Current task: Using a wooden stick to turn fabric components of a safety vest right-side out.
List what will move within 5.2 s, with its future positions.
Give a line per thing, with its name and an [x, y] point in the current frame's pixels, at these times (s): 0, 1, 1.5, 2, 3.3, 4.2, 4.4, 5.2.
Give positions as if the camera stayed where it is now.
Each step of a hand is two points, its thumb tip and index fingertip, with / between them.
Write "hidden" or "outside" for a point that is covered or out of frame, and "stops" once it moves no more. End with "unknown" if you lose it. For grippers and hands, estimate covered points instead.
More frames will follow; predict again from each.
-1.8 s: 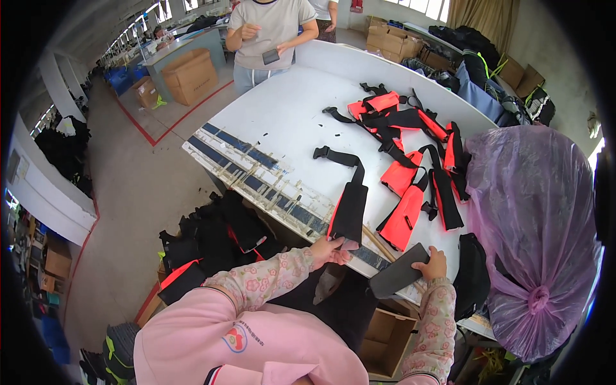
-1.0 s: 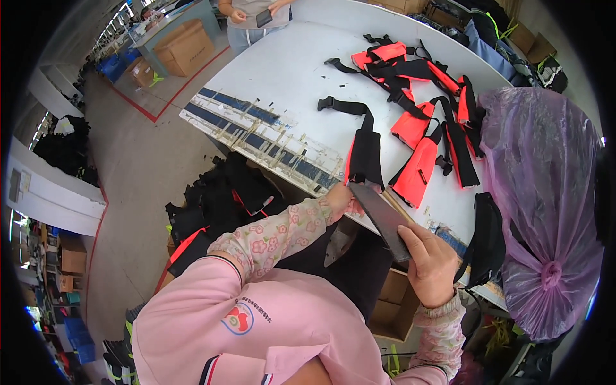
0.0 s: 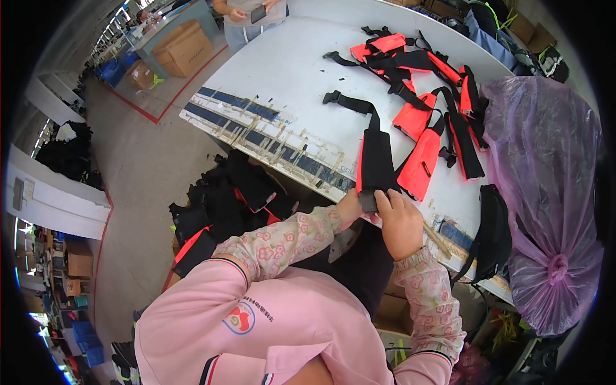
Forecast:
black and neon orange fabric pouch with buckle strap: [375, 162] [373, 171] [373, 185] [372, 190] [364, 182] [363, 182] [368, 169] [369, 178]
left hand: [375, 202]/[381, 199] [373, 211]/[378, 206] [363, 225]/[368, 223] [361, 228]/[365, 220] [358, 230]/[361, 225] [353, 217]/[358, 217] [356, 223]/[360, 223] [361, 217]/[365, 220]
right hand: [385, 210]/[385, 194] [371, 212]/[372, 204] [361, 231]/[364, 225] [357, 236]/[359, 234] [348, 237]/[351, 236] [345, 224]/[349, 224] [364, 210]/[352, 177] [376, 224]/[374, 200]

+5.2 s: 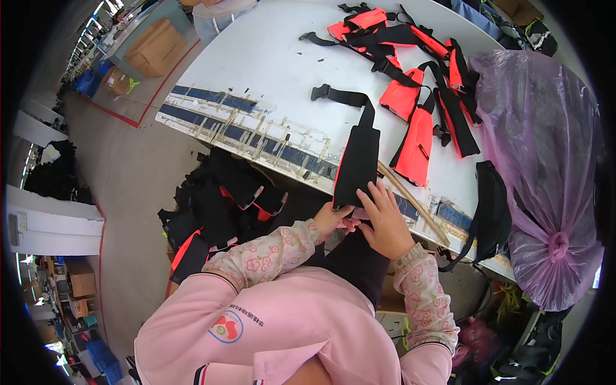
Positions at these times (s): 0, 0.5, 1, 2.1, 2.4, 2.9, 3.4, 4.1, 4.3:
black and neon orange fabric pouch with buckle strap: [358, 166] [355, 167] [359, 166] [344, 170] [359, 176] [346, 187] [189, 191] [235, 235] [221, 240]
left hand: [353, 206]/[358, 209] [348, 210]/[351, 207] [345, 200]/[350, 208] [347, 206]/[350, 214] [325, 178]/[352, 198] [341, 149]/[355, 146] [181, 152]/[191, 143] [235, 232]/[220, 222] [220, 233]/[205, 222]
right hand: [369, 215]/[365, 191] [352, 216]/[348, 199] [350, 218]/[348, 208] [357, 224]/[351, 206] [383, 202]/[384, 201] [372, 221]/[375, 207] [442, 208]/[442, 206] [437, 202]/[440, 196] [423, 168]/[433, 160]

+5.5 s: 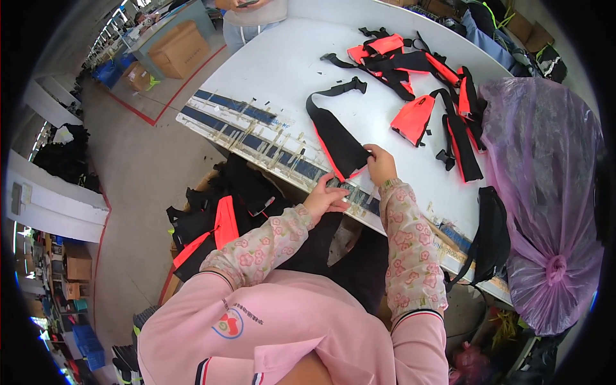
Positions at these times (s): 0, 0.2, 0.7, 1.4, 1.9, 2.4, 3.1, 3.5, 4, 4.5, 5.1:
black and neon orange fabric pouch with buckle strap: [340, 144] [334, 157] [363, 180] [358, 186] [358, 188] [359, 188] [360, 189] [361, 191] stops
wooden stick: [438, 231] [438, 231] [438, 231] [438, 231] [438, 231] [438, 231] [438, 231] [438, 231] [407, 207] [395, 269] [362, 242]
left hand: [343, 193]/[337, 179] [343, 193]/[334, 175] [347, 204]/[350, 198] [347, 214]/[350, 207] [351, 218]/[361, 223] [356, 219]/[362, 221] [354, 224]/[362, 224] [356, 219]/[365, 220] [361, 220]/[371, 221] [361, 223]/[371, 224] [362, 232]/[373, 235]
right hand: [370, 162]/[368, 144] [366, 173]/[363, 166] [368, 209]/[378, 192] [368, 215]/[373, 193] [366, 222]/[371, 199] [366, 217]/[374, 184] [339, 195]/[359, 168] [416, 205]/[412, 185] [449, 252]/[450, 243] [425, 314]/[417, 320] [374, 253]/[368, 262]

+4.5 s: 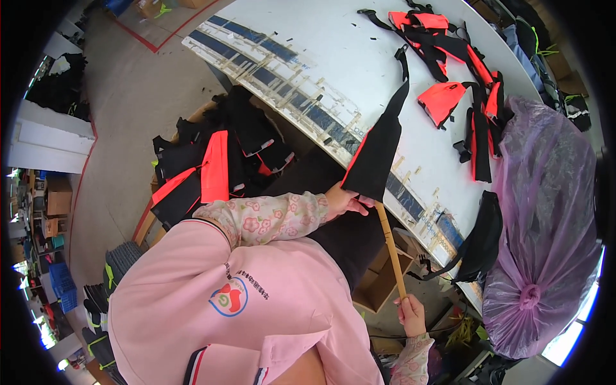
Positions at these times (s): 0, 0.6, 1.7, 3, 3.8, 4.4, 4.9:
black and neon orange fabric pouch with buckle strap: [373, 159] [371, 162] [375, 158] [387, 142] [375, 125] stops
wooden stick: [391, 248] [368, 215] [366, 206] [379, 214] [432, 204] stops
left hand: [364, 190]/[374, 194] [361, 199]/[371, 205] [365, 196]/[368, 204] [367, 181]/[373, 184] [357, 150]/[362, 159] stops
right hand: [405, 300]/[397, 304] [370, 225]/[362, 233] [357, 212]/[349, 220] [375, 240]/[365, 247] [515, 373]/[507, 366] [538, 329]/[528, 323] [535, 336]/[525, 331]

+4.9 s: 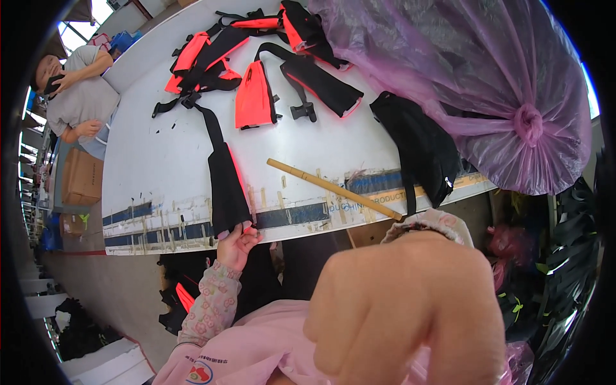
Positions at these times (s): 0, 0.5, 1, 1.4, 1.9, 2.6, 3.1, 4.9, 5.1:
black and neon orange fabric pouch with buckle strap: [229, 189] [227, 193] [228, 194] [230, 195] [232, 191] [235, 182] [220, 196] [265, 194] [259, 198]
dark gray foam pad: hidden hidden hidden hidden [426, 83] [231, 269] [233, 243] hidden hidden
left hand: [237, 225]/[247, 226] [237, 229]/[248, 230] [241, 232]/[253, 231] [245, 228]/[257, 226] [247, 223]/[259, 219] [244, 208]/[261, 205] [247, 227]/[250, 212] [294, 245]/[295, 234] [291, 241]/[295, 234]
right hand: outside [460, 96]/[464, 79] [452, 93]/[449, 86] [446, 100]/[433, 85] [439, 81]/[440, 79] [283, 280]/[254, 279] [261, 243]/[240, 235] [296, 250]/[299, 250] [291, 248]/[296, 250]

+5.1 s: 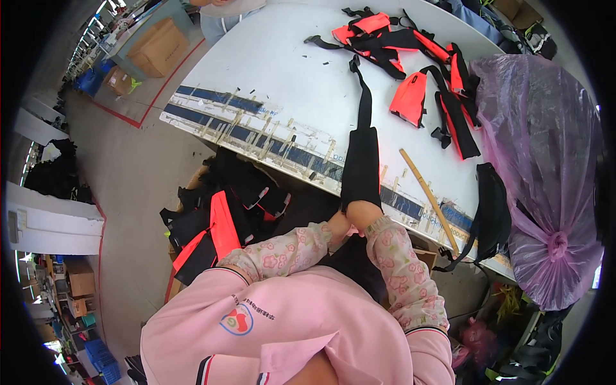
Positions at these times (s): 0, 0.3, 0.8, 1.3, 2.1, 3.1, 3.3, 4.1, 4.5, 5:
black and neon orange fabric pouch with buckle strap: [362, 167] [361, 171] [364, 166] [358, 166] [355, 179] [372, 184] [373, 192] [256, 180] [211, 226] [188, 237]
black and neon orange fabric pouch with buckle strap: [458, 125] [458, 125] [458, 125] [458, 125] [458, 125] [458, 125] [458, 125] [458, 125] [458, 125] [479, 103]
left hand: [365, 219]/[371, 216] [351, 201]/[356, 202] [354, 206]/[358, 204] [360, 198]/[364, 212] [364, 206]/[365, 209] [348, 147]/[373, 140] [369, 160]/[379, 151] [284, 141]/[285, 136] [202, 215]/[189, 198] [216, 185]/[206, 176]
right hand: [357, 226]/[358, 230] [355, 217]/[351, 210] [360, 213]/[357, 186] [360, 213]/[363, 186] [362, 138]/[375, 119] [393, 227]/[392, 215] [383, 233]/[382, 222] [449, 218]/[452, 206] [461, 185]/[467, 173] [489, 117]/[491, 113]

